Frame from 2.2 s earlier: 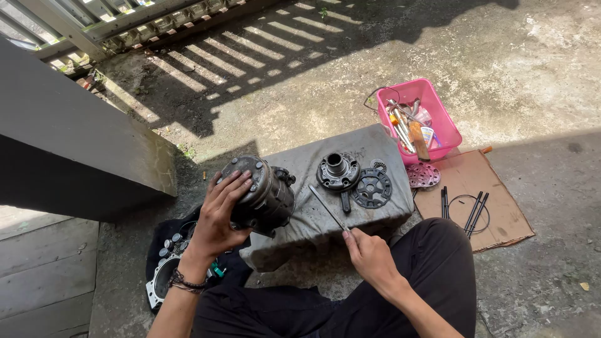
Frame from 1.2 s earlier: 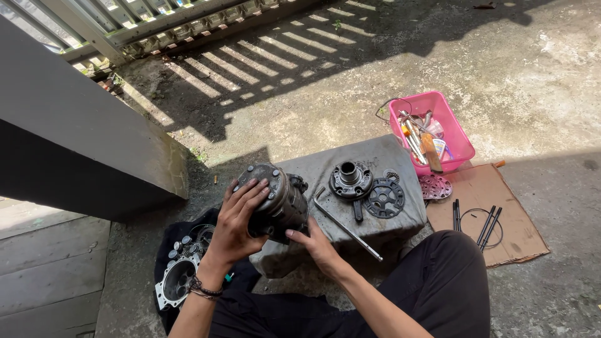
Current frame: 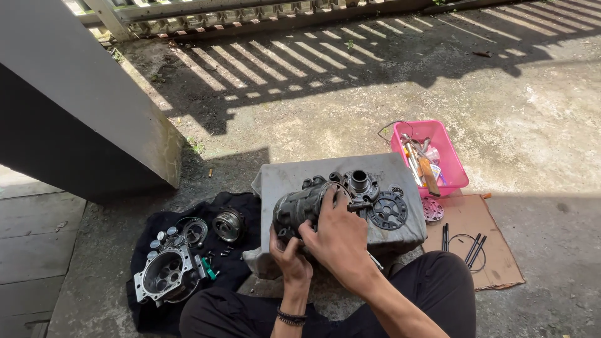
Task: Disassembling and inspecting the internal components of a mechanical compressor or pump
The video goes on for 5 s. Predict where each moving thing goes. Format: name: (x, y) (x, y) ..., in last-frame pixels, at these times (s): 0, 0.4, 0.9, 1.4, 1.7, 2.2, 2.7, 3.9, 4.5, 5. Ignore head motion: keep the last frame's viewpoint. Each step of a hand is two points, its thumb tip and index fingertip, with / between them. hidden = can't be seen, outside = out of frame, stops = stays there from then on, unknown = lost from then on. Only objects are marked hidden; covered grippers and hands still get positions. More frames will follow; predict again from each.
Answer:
metal compressor body with shaft: (308, 210) (312, 205) (310, 205) (302, 204) (296, 207) stops
left hand: (296, 242)/(290, 214) (290, 233)/(292, 218) (287, 230)/(289, 222) (277, 232)/(277, 234) (276, 238)/(275, 244) (265, 224)/(264, 214) (278, 206)/(283, 192) (274, 203)/(282, 192) (278, 207)/(282, 191) (282, 206)/(280, 188)
right hand: (309, 220)/(338, 185) (286, 221)/(307, 182) (284, 223)/(298, 183) (277, 226)/(290, 185) (269, 232)/(280, 189) (279, 246)/(287, 215) (322, 227)/(327, 204) (316, 221)/(321, 204) (311, 218)/(325, 201) (298, 212)/(318, 192)

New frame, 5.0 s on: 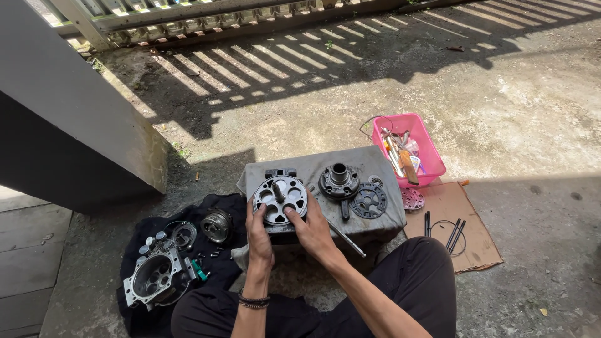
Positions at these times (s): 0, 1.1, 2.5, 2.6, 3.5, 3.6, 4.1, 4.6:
left hand: (266, 204)/(264, 186) (275, 201)/(274, 195) (269, 208)/(266, 213) (268, 208)/(266, 214) (252, 217)/(252, 219) (247, 218)/(253, 231) (250, 198)/(252, 205) (255, 201)/(256, 199)
right hand: (282, 208)/(302, 188) (284, 205)/(306, 195) (290, 196)/(307, 193) (305, 195)/(309, 194) (372, 187)/(372, 177) (369, 187)/(370, 176) (364, 188)/(366, 178) (369, 189)/(375, 174)

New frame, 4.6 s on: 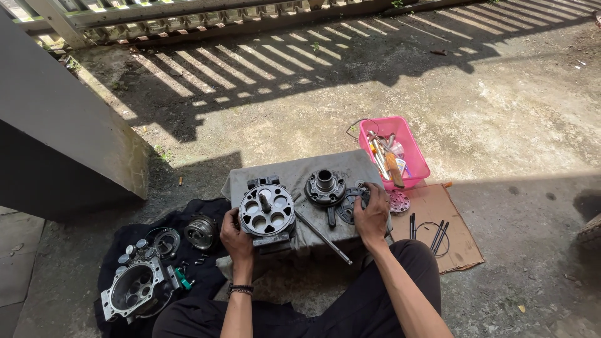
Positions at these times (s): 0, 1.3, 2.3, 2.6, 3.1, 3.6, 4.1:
small thrust bearing ring: (362, 189) (362, 189) (367, 192) (355, 195) (271, 191) (266, 199) (272, 197)
right hand: (358, 198)/(364, 183) (358, 195)/(364, 186) (365, 193)/(367, 186) (358, 191)/(354, 196) (272, 186)/(272, 182) (267, 194)/(257, 190) (274, 200)/(266, 189)

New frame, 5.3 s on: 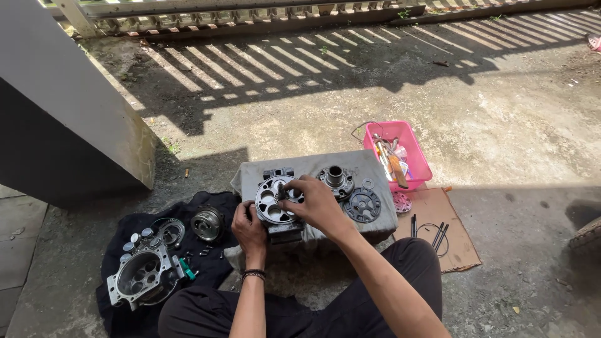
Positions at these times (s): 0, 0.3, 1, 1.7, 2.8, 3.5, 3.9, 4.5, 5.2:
round compressor cover with neck: (335, 181) (335, 181) (332, 184) (348, 168) (319, 174) (281, 186) (279, 194) (280, 199) (359, 161)
right hand: (280, 205)/(286, 193) (275, 203)/(285, 196) (340, 173)/(339, 162) (358, 157)/(353, 162) (335, 156)/(330, 165) (284, 185)/(285, 161) (285, 194)/(284, 169) (286, 200)/(283, 175) (364, 145)/(366, 154)

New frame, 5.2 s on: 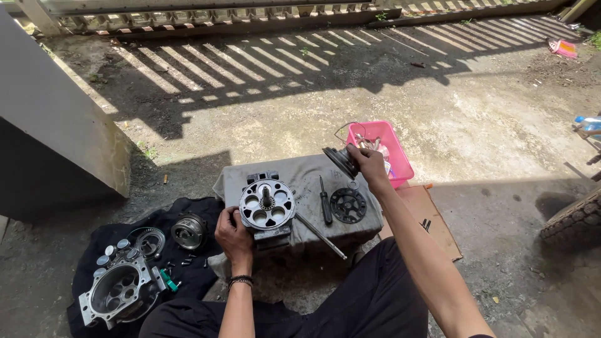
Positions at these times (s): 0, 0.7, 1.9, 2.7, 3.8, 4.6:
thin metal washer: (354, 185) hidden hidden (355, 204) (348, 206) (348, 201)
right hand: (348, 146)/(350, 155) (349, 162)/(347, 172) (357, 185)/(360, 179) (360, 203)/(357, 196) (350, 202)/(348, 199) (351, 203)/(350, 198)

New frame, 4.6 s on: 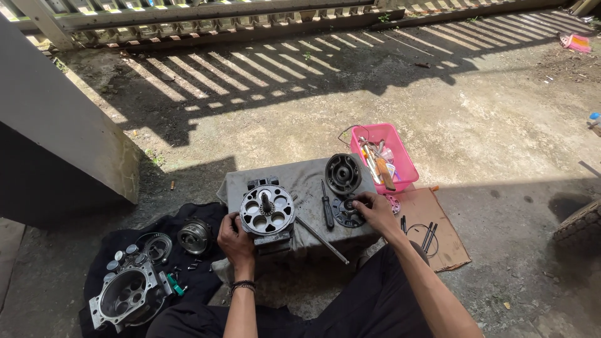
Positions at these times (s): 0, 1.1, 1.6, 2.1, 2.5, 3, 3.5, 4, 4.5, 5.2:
thin metal washer: (349, 204) (353, 205) (345, 175) (343, 170) (346, 174) (347, 175) hidden hidden hidden hidden
left hand: (237, 218)/(241, 216) (238, 219)/(242, 217) (238, 220)/(243, 218) (239, 220)/(244, 218) (239, 220)/(245, 217) (237, 221)/(243, 218) (237, 220)/(242, 217) (243, 216)/(234, 217) (250, 219)/(239, 216) (254, 220)/(242, 219)
right hand: (353, 206)/(353, 200) (355, 205)/(354, 201) (343, 173)/(344, 171) (342, 167)/(346, 168) (344, 171)/(348, 171) (346, 174)/(349, 172) (347, 172)/(351, 174) (344, 185)/(344, 180) (344, 194)/(348, 189) (360, 210)/(362, 203)

